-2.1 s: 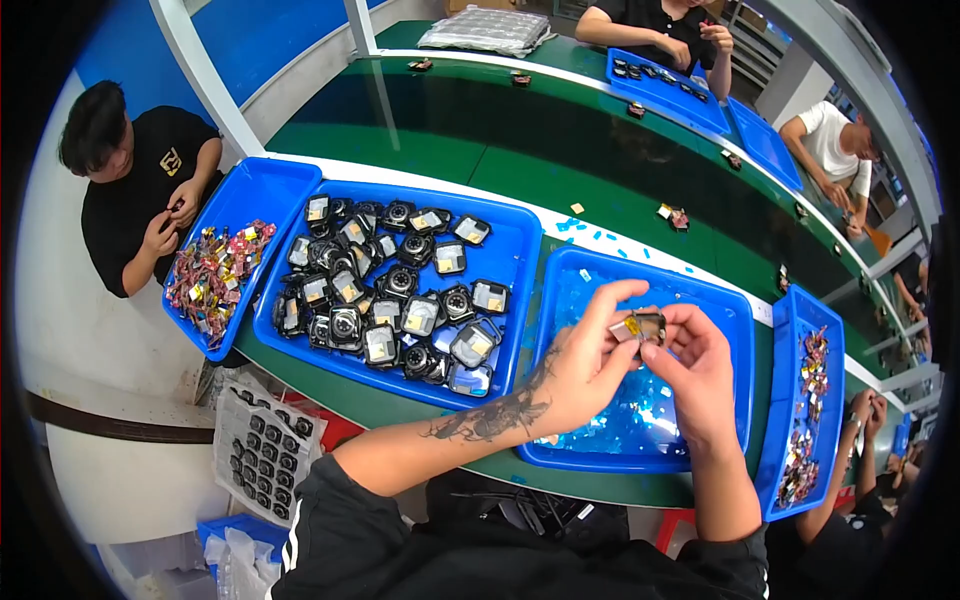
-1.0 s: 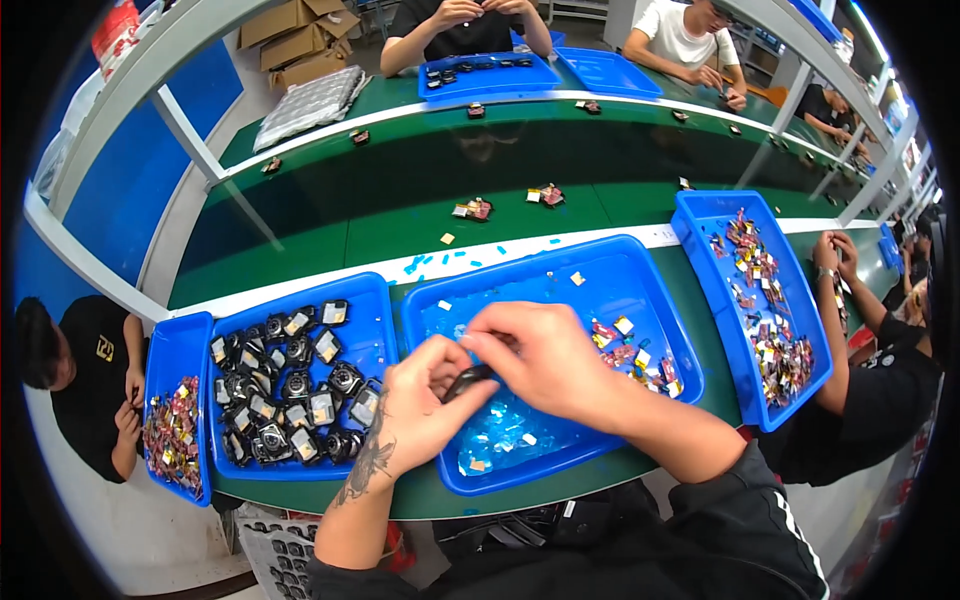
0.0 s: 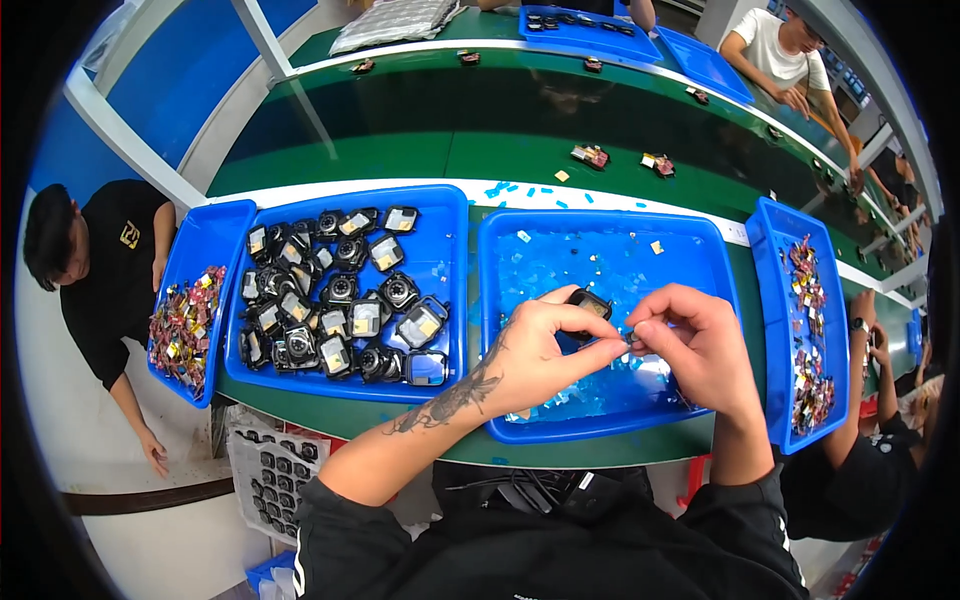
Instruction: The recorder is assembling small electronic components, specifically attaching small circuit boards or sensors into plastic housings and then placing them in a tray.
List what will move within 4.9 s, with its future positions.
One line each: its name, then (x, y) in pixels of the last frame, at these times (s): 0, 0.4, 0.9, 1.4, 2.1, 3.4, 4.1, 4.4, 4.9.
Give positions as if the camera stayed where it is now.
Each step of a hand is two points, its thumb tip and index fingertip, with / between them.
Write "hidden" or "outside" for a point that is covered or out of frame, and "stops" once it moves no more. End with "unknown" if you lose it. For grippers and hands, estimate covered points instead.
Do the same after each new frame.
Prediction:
black plastic housing: (588, 307) (577, 299) (597, 299) (574, 280) (577, 283) (630, 296) (613, 308) (618, 333) (615, 295)
red circuit board with battery: (636, 345) (633, 343) (642, 331) (610, 320) (573, 317) (621, 332) (635, 337) (628, 322) (620, 308)
left hand: (611, 364)/(612, 346) (602, 347)/(604, 335) (598, 351)/(606, 335) (570, 300)/(569, 244) (577, 303)/(588, 267) (586, 328)/(592, 300) (585, 337)/(605, 313) (592, 345)/(599, 327) (590, 339)/(600, 307)
right hand: (635, 336)/(630, 332) (633, 328)/(629, 336) (634, 314)/(637, 285) (624, 331)/(619, 309) (600, 323)/(598, 299) (611, 317)/(626, 313) (623, 336)/(627, 317) (628, 341)/(629, 323) (614, 330)/(632, 301)

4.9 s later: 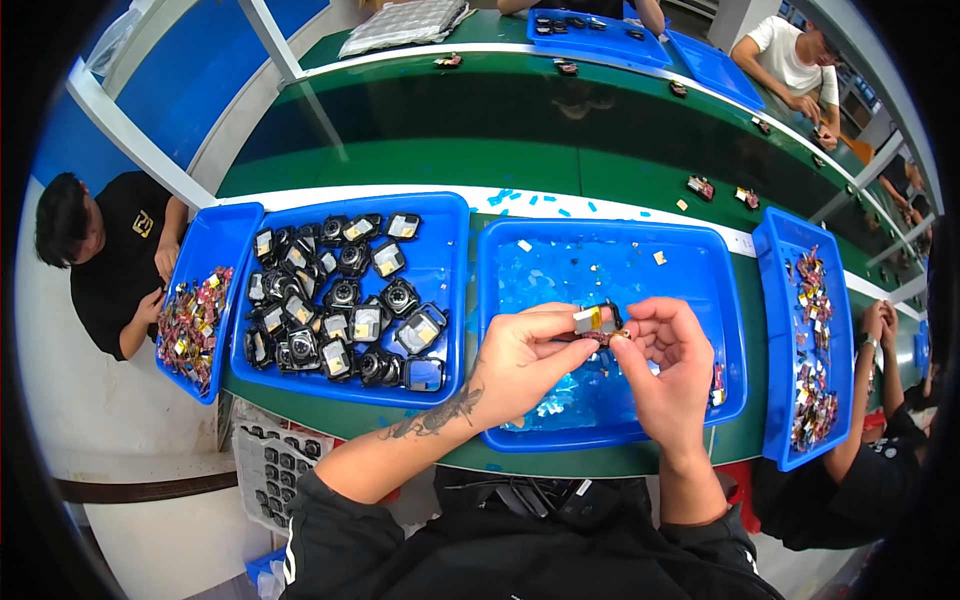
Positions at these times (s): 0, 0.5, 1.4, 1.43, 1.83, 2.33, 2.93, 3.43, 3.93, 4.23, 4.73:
black plastic housing: (600, 319) (610, 328) (625, 169) (631, 169) (667, 177) stops
red circuit board with battery: (605, 333) (611, 340) (622, 169) (628, 169) (664, 174) stops
black plastic housing: (420, 328) (420, 328) (424, 330) (429, 326) (570, 259) (558, 302) (591, 305) (589, 312) (581, 309) (577, 311) (587, 302)
red circuit board with battery: hidden hidden (672, 342) (672, 342) (672, 342) (666, 347) (624, 357) (621, 360) (608, 352) (604, 359) (606, 338)
left hand: (589, 350)/(600, 317) (594, 355)/(604, 302) (417, 326)/(405, 309) (418, 317)/(408, 302) (563, 262)/(564, 235) (581, 305)/(595, 289) (618, 351)/(620, 329) (613, 355)/(613, 339) (606, 342)/(604, 334) (606, 344)/(604, 341) (602, 308)/(602, 262)
right hand: (613, 342)/(632, 312) (615, 345)/(636, 301) (614, 178)/(631, 156) (620, 177)/(637, 155) (697, 320)/(699, 308) (696, 343)/(701, 335) (639, 333)/(639, 310) (632, 334)/(638, 325) (630, 343)/(634, 335) (628, 333)/(621, 306) (661, 324)/(670, 318)

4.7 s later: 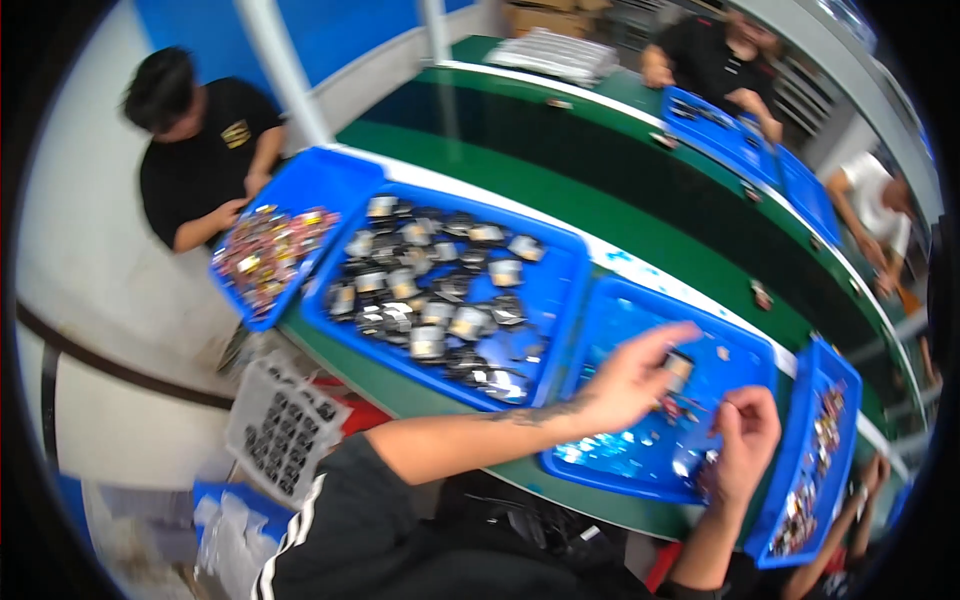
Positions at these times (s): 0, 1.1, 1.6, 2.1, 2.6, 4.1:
black plastic housing: (675, 371) (730, 385) (740, 394) (738, 388) (746, 376) (728, 401)
red circuit board with battery: (672, 406) (692, 415) (705, 424) (704, 417) (724, 409) (725, 410)
left hand: (681, 380)/(693, 343) (684, 398)/(698, 374) (681, 416)/(702, 386) (676, 408)/(694, 374) (671, 403)/(708, 387) (680, 420)/(694, 400)
right hand: (720, 409)/(729, 406) (700, 398)/(708, 392) (703, 410)/(711, 412) (701, 402)/(724, 407) (707, 417)/(718, 404) (694, 426)/(721, 409)

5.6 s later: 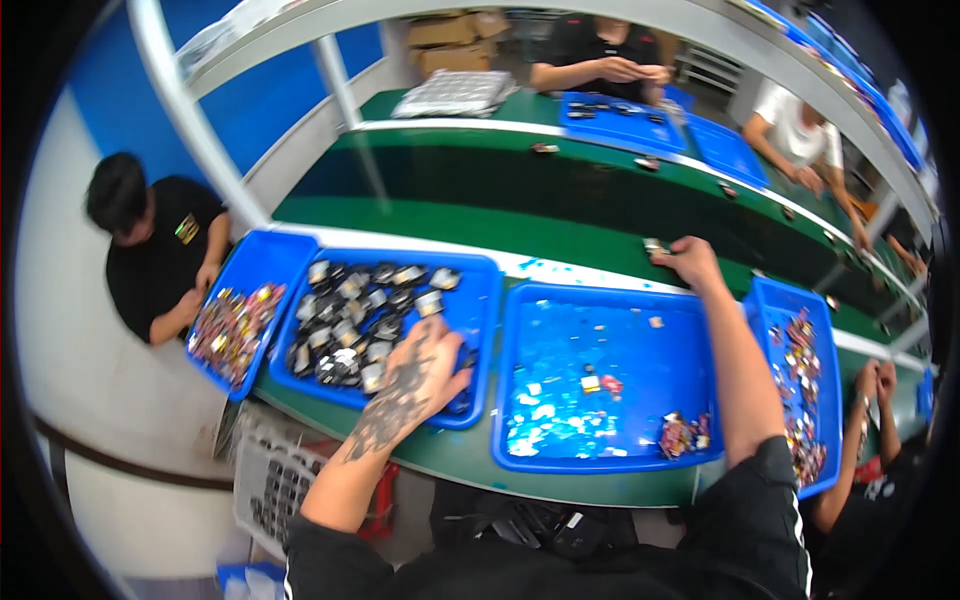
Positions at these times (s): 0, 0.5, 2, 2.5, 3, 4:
black plastic housing: (660, 252) (755, 280) stops
red circuit board with battery: (657, 249) (754, 278) stops
black plastic housing: hidden (324, 317) (577, 317) (580, 359) (609, 363) (592, 366)
red circuit board with battery: (606, 384) (606, 384) (610, 384) (619, 387) (640, 399) (631, 388)
left hand: (464, 375)/(460, 341) (338, 329)/(320, 300) (590, 306)/(593, 288) (609, 383)/(614, 371) (630, 402)/(624, 396) (620, 392)/(620, 385)
right hand: (656, 262)/(677, 252) (511, 300)/(504, 287) (624, 387)/(635, 376) (612, 402)/(626, 392) (652, 377)/(652, 387) (642, 385)/(645, 354)

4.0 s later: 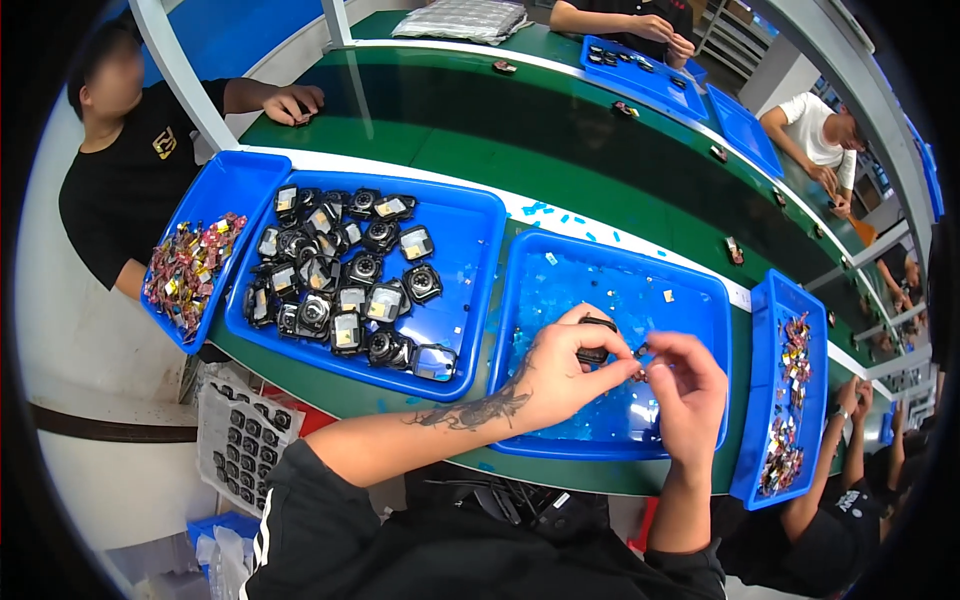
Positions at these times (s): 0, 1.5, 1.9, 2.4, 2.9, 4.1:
red circuit board with battery: (639, 369) (603, 377) (595, 380) (587, 385) (601, 367) (602, 354)
left hand: (625, 371)/(624, 363) (613, 369)/(630, 331) (608, 369)/(624, 330) (607, 363)/(623, 327) (597, 355)/(623, 341) (615, 370)/(630, 332)
right hand: (649, 365)/(657, 332) (632, 361)/(641, 358) (630, 363)/(639, 362) (634, 353)/(660, 352) (630, 379)/(636, 367) (630, 364)/(657, 352)

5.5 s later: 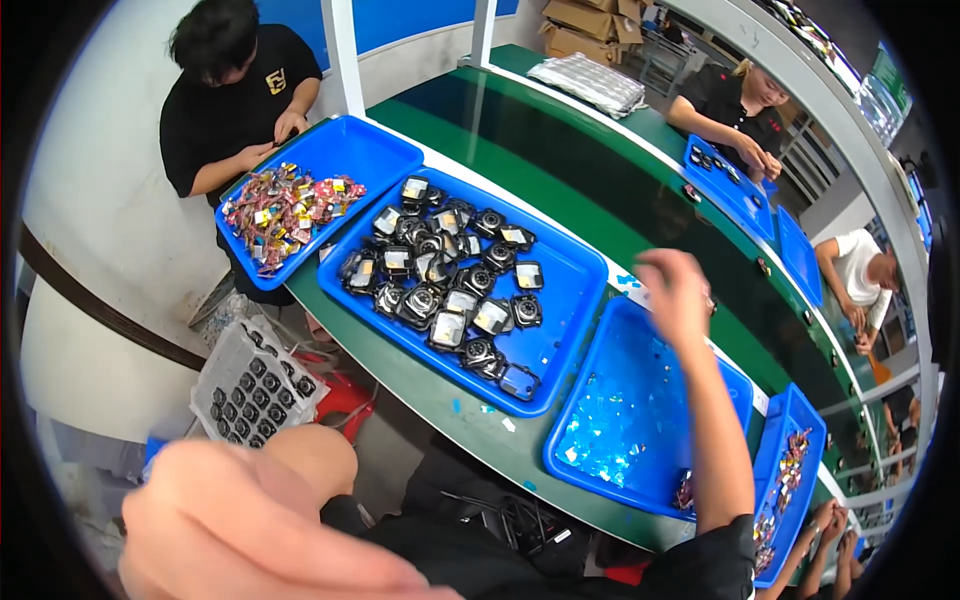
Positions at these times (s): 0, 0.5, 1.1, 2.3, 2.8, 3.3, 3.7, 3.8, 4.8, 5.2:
black plastic housing: (530, 276) (568, 307) hidden (571, 500) (678, 411) (663, 391) (671, 404) (669, 408) (666, 397) (671, 391)
red circuit board with battery: hidden hidden hidden hidden (699, 484) (733, 452) (708, 451) (689, 437) (669, 434) (686, 448)
left hand: outside (572, 263)/(575, 219) (328, 474)/(352, 460) (577, 491)/(584, 496) (689, 400)/(687, 406) (674, 390)/(682, 380) (674, 444)/(687, 428) (673, 452)/(681, 434) (675, 427)/(675, 427) (669, 385)/(685, 362)
right hand: (646, 275)/(646, 261) (593, 296)/(590, 287) (506, 536)/(504, 514) (678, 516)/(693, 503) (688, 486)/(698, 473) (730, 460)/(739, 462) (702, 442)/(709, 437) (690, 438)/(695, 431) (683, 432)/(695, 404) (695, 436)/(702, 427)

